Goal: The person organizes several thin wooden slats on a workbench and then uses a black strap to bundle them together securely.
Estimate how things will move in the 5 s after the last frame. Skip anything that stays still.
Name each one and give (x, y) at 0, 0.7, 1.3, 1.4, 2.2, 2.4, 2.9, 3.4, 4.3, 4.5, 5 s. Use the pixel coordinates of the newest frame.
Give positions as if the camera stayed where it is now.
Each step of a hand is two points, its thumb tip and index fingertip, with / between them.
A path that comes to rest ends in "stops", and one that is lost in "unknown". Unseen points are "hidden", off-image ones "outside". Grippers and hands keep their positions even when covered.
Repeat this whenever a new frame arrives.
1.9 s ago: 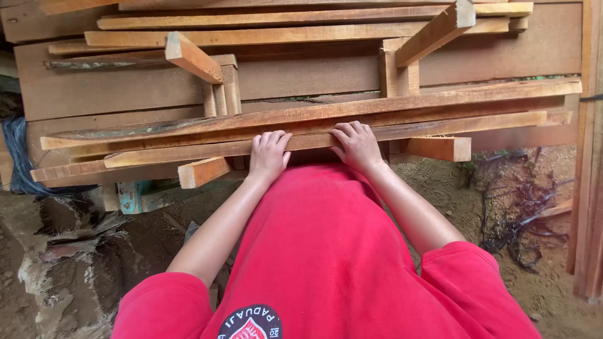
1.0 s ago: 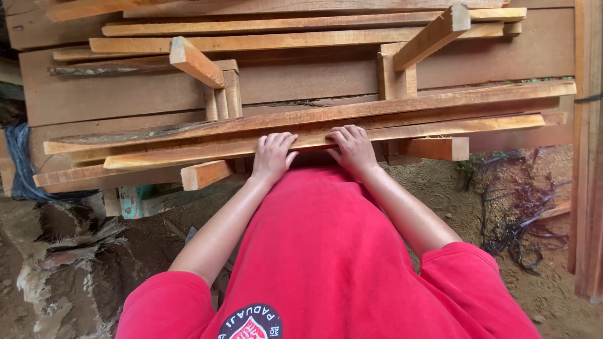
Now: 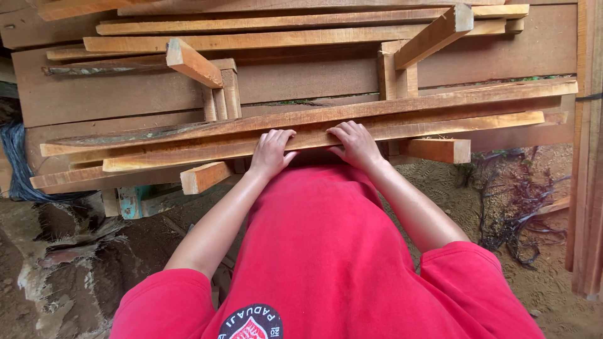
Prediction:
wooden slat with greenish bark edge: (310, 116) (310, 116) (310, 116) (310, 116) (309, 109) (304, 103) (309, 82) stops
left hand: (292, 155)/(294, 133) (292, 153)/(294, 136) (294, 143)/(292, 130) (289, 129)/(282, 109) (284, 125)/(282, 108) (281, 120)/(281, 102) (280, 97)/(276, 81) (280, 77)/(274, 73) outside outside outside
right hand: (331, 149)/(330, 130) (333, 150)/(330, 132) (327, 141)/(327, 126) (331, 123)/(336, 103) (339, 118)/(340, 98) (338, 111)/(340, 91) (336, 92)/(337, 73) (330, 68)/(335, 59) outside outside outside

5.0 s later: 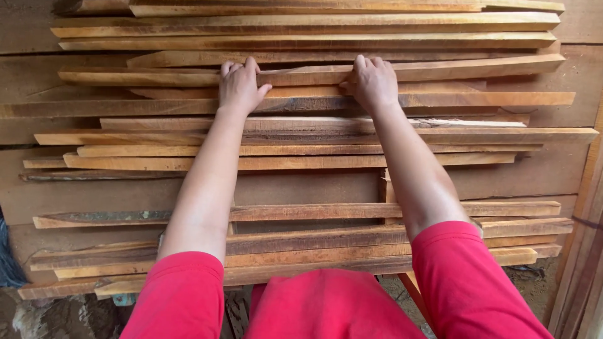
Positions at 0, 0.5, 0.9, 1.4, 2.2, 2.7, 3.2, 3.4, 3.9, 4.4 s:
yellowish wooden slat with a dark knot: (313, 74) (323, 108) (308, 257) (305, 249) (313, 280) (306, 281) (306, 282) (305, 281) (305, 280) (300, 277)
left hand: (269, 86)/(254, 70) (256, 111)/(254, 89) (256, 235)/(240, 211) (263, 225)/(257, 208) (272, 258)/(265, 241) (266, 259)/(256, 244) (271, 273)/(256, 241) (271, 270)/(258, 239) (272, 269)/(258, 238) (268, 261)/(257, 243)
right hand: (341, 83)/(362, 71) (349, 110)/(365, 90) (339, 232)/(360, 197) (338, 234)/(339, 215) (330, 266)/(332, 253) (321, 263)/(325, 252) (318, 262)/(324, 249) (318, 263)/(325, 251) (317, 262)/(326, 248) (321, 257)/(328, 249)

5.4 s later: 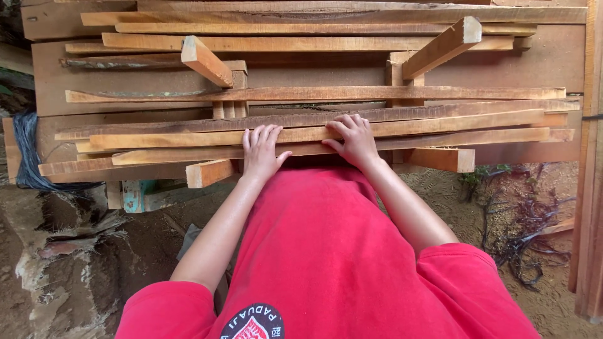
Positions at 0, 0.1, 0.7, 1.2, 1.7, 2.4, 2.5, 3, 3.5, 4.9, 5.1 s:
yellowish wooden slat with a dark knot: (318, 134) (317, 136) (316, 137) (317, 147) (317, 131) (316, 151) (315, 150) (320, 151) (312, 153) stops
left hand: (289, 155)/(280, 128) (288, 155)/(281, 131) (286, 151)/(283, 138) (281, 162)/(283, 141) (282, 145)/(285, 127) (283, 160)/(282, 146) (282, 159)/(282, 145) (280, 161)/(283, 147) (274, 161)/(276, 150) (291, 164)/(281, 132) (292, 163)/(281, 132)
right hand: (325, 143)/(328, 124) (326, 140)/(328, 128) (329, 149)/(334, 133) (337, 158)/(336, 138) (343, 143)/(338, 124) (333, 157)/(332, 145) (332, 156)/(332, 146) (342, 158)/(335, 144) (335, 159)/(332, 148) (332, 142)/(334, 130) (333, 139)/(334, 130)

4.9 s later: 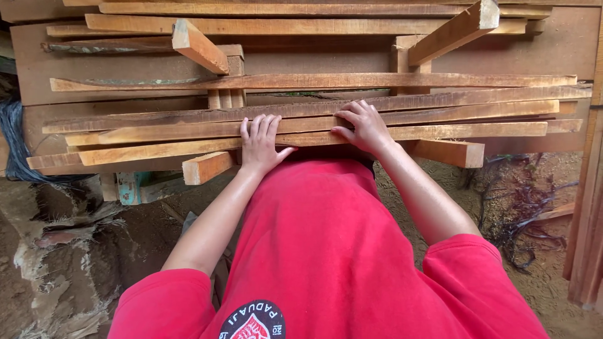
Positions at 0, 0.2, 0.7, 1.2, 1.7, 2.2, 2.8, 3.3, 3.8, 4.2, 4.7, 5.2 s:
wooden slat with a pointed end: (328, 123) (330, 122) (333, 122) (333, 122) (333, 122) (333, 122) (331, 119) (333, 79) (334, 75) (329, 76) stops
wooden slat with greenish bark edge: (314, 80) (314, 80) (314, 80) (314, 79) (312, 101) (301, 84) (318, 78) (318, 78) (318, 78) (318, 78) (316, 82) (322, 86)
left hand: (291, 151)/(280, 117) (291, 150)/(281, 117) (291, 150)/(281, 118) (292, 151)/(282, 117) (298, 142)/(283, 117) (294, 131)/(282, 116) (296, 132)/(285, 108) (297, 84)/(293, 77) (294, 91)/(288, 78) (295, 84)/(290, 74) (306, 108)/(296, 83) (308, 102)/(298, 89)
right hand: (334, 129)/(337, 116) (334, 126)/(337, 116) (338, 108)/(341, 103) (336, 90)/(335, 71) (330, 110)/(330, 94) (335, 95)/(334, 77) (331, 124)/(336, 109) (335, 94)/(336, 70) (332, 84)/(336, 73) (331, 74)/(337, 59) (328, 96)/(338, 77) (328, 97)/(341, 85)

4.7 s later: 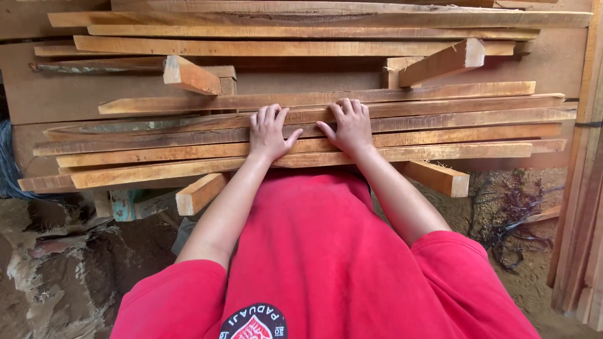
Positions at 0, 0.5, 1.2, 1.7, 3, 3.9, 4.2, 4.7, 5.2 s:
wooden slat with a pointed end: (318, 98) (318, 98) (318, 98) (318, 98) (318, 98) (323, 101) (323, 106) (321, 126) (321, 131)
wooden slat with greenish bark edge: (307, 116) (313, 120) (310, 140) (309, 148) (313, 153) (307, 149) (305, 151) (309, 146) (309, 147)
left hand: (298, 133)/(288, 109) (300, 128)/(290, 115) (304, 148)/(292, 144) (296, 152)/(292, 136) (294, 171)/(288, 141) (310, 161)/(297, 131) (307, 156)/(296, 127) (302, 137)/(293, 121) (306, 158)/(289, 125)
right hand: (320, 124)/(330, 105) (319, 124)/(332, 113) (328, 145)/(334, 133) (328, 149)/(332, 135) (322, 171)/(330, 141) (310, 109)/(319, 94) (310, 115)/(319, 101) (315, 136)/(320, 121) (315, 137)/(317, 124)

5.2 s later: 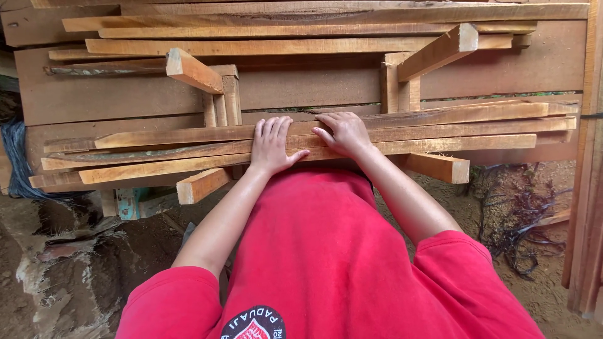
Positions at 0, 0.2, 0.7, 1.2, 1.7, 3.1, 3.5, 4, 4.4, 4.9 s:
wooden slat with a pointed end: (322, 125) (323, 125) (329, 127) (325, 124) (325, 124) (322, 116) (322, 121) (321, 84) (322, 80) (321, 79)
wooden slat with greenish bark edge: (311, 141) (311, 141) (316, 141) (313, 139) (312, 139) (310, 132) (309, 135) (307, 100) stops
yellowish wooden slat with a dark knot: (309, 154) (310, 153) (315, 154) (313, 152) (311, 153) (308, 144) (308, 147) (305, 113) stops
left hand: (308, 153)/(291, 120) (309, 155)/(290, 121) (300, 165)/(293, 121) (300, 163)/(290, 119) (282, 158)/(290, 117) (239, 140)/(240, 159) (230, 116)/(243, 151) (236, 86)/(231, 113) (251, 100)/(239, 119) (292, 118)/(302, 69)
right hand: (316, 130)/(318, 118) (313, 128)/(319, 118) (308, 125)/(324, 126) (305, 123)/(321, 125) (328, 163)/(321, 114) (396, 137)/(393, 150) (405, 103)/(387, 140) (413, 72)/(386, 111) (394, 79)/(393, 105) (340, 116)/(339, 64)

